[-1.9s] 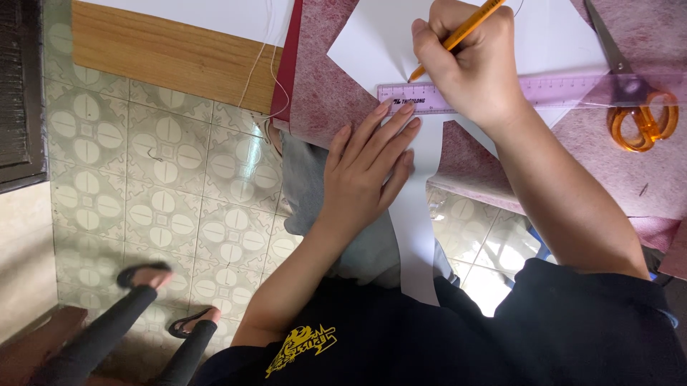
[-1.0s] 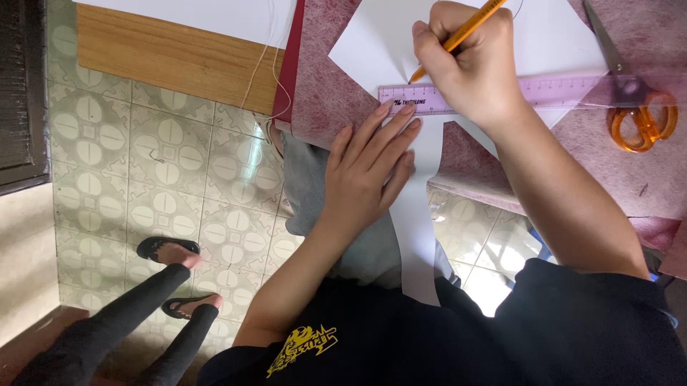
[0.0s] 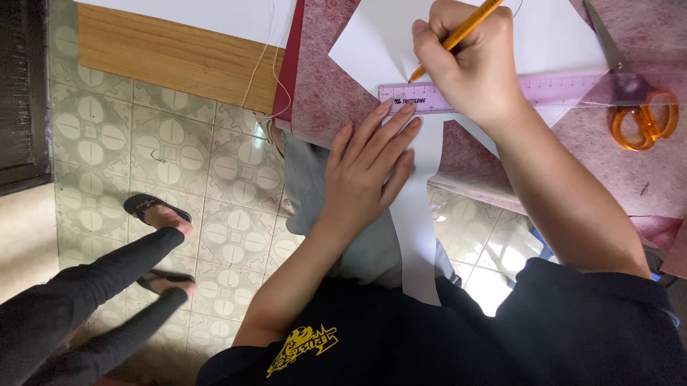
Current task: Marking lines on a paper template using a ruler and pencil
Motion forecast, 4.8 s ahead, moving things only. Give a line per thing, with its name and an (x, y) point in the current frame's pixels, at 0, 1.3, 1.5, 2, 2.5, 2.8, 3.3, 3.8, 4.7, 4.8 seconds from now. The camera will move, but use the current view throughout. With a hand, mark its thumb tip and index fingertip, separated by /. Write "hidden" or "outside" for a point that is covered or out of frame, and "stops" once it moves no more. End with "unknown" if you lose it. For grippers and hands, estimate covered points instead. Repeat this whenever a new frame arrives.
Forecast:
orange pencil: (479, 17) (478, 16) (478, 18) (475, 19) (475, 19) (475, 19) (475, 18) (476, 12) outside outside
right hand: (419, 22)/(451, 62) (420, 22)/(454, 60) (417, 22)/(448, 62) (414, 21)/(446, 62) (416, 22)/(446, 62) (417, 22)/(448, 63) (418, 22)/(452, 61) (425, 4)/(442, 56) outside outside

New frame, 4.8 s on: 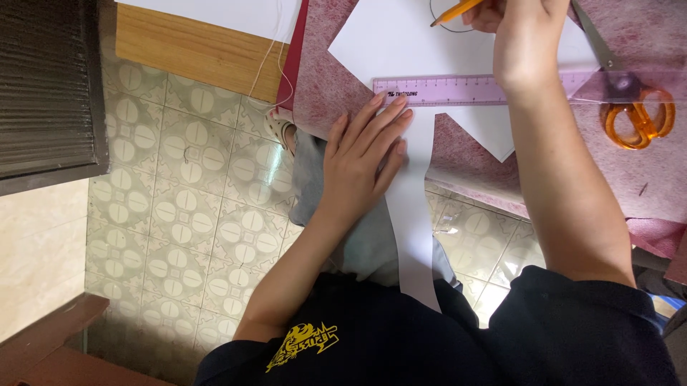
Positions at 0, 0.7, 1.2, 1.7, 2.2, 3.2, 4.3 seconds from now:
orange pencil: (469, 4) (478, 11) (469, 17) stops
right hand: outside outside/(461, 28) (436, 7)/(453, 41) (439, 10)/(453, 38) (440, 13)/(451, 40) (436, 16)/(458, 33) (440, 9)/(456, 35)

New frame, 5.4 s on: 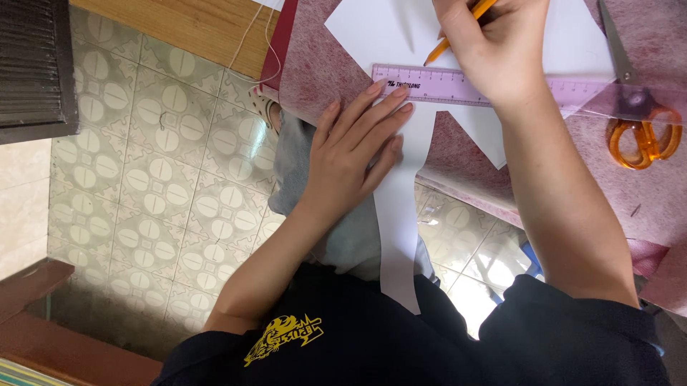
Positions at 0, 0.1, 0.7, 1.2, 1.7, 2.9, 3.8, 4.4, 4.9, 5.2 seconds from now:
orange pencil: (482, 6) (481, 6) (476, 6) (472, 7) (471, 8) (468, 11) stops
right hand: outside/(459, 29) outside/(459, 29) outside/(451, 33) outside/(455, 32) outside/(456, 33) (407, 11)/(426, 37) (406, 12)/(428, 40) outside/(451, 31) outside/(445, 38) outside/(451, 35)

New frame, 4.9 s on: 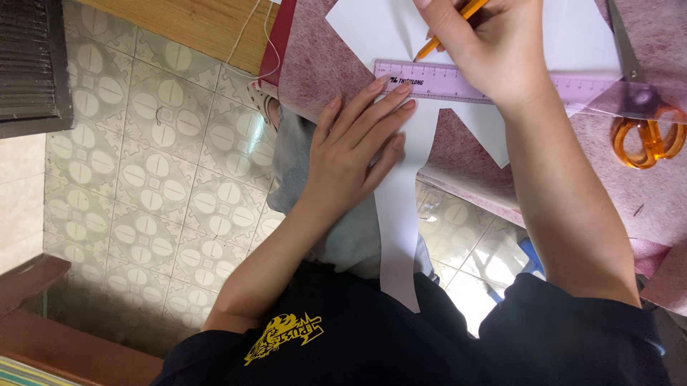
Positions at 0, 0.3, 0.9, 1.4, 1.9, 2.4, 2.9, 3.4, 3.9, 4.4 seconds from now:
orange pencil: (474, 5) (473, 7) (479, 6) (477, 7) (509, 87) (542, 172) (549, 187) (605, 315) (623, 337) (632, 354)
pink transparent ruler: (526, 88) (526, 88) (526, 88) (526, 88) (531, 91) (502, 108) (514, 129) (590, 214) (609, 247) (626, 265)
long white paper strip: (396, 190) (397, 190) (396, 191) (397, 190) (395, 194) (390, 206) (379, 212) (392, 203) hidden hidden
left hand: (396, 130)/(412, 104) (397, 130)/(412, 105) (397, 130)/(413, 104) (396, 130)/(412, 104) (397, 133)/(413, 105) (392, 142)/(408, 122) (344, 208)/(340, 186) (382, 186)/(371, 181) unknown
right hand: outside/(449, 32) outside/(455, 29) outside/(450, 30) outside/(449, 32) outside/(518, 3) (504, 138)/(539, 149) (520, 145)/(556, 172) (590, 256)/(632, 298) (608, 293)/(645, 331) (627, 297)/(647, 345)

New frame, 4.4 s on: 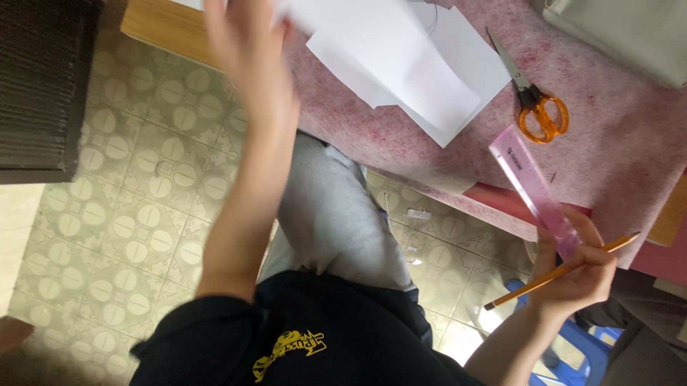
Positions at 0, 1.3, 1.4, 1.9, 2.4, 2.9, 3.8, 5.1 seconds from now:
orange pencil: (561, 271) (492, 201) (495, 202) (509, 204) (516, 200) (521, 205) stops
pink transparent ruler: (539, 198) (492, 165) (493, 167) (499, 169) (501, 160) (505, 164) stops
long white paper strip: hidden (381, 205) (377, 216) (372, 223) (384, 199) (384, 190) stops
right hand: (546, 224)/(571, 261) (478, 168)/(495, 193) (478, 170)/(496, 191) (484, 172)/(506, 192) (488, 168)/(508, 189) (488, 174)/(513, 195) stops

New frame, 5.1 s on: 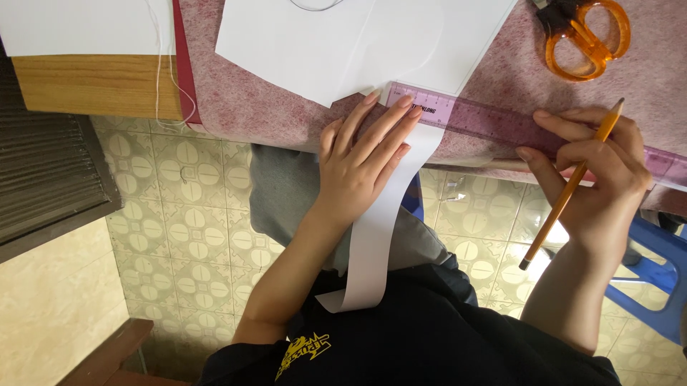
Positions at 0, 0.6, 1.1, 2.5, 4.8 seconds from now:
long white paper strip: (379, 210) (377, 216) (373, 219) (367, 227) hidden
left hand: (406, 142)/(417, 112) (405, 142)/(415, 112) (405, 145)/(412, 114) (369, 179)/(364, 158) unknown

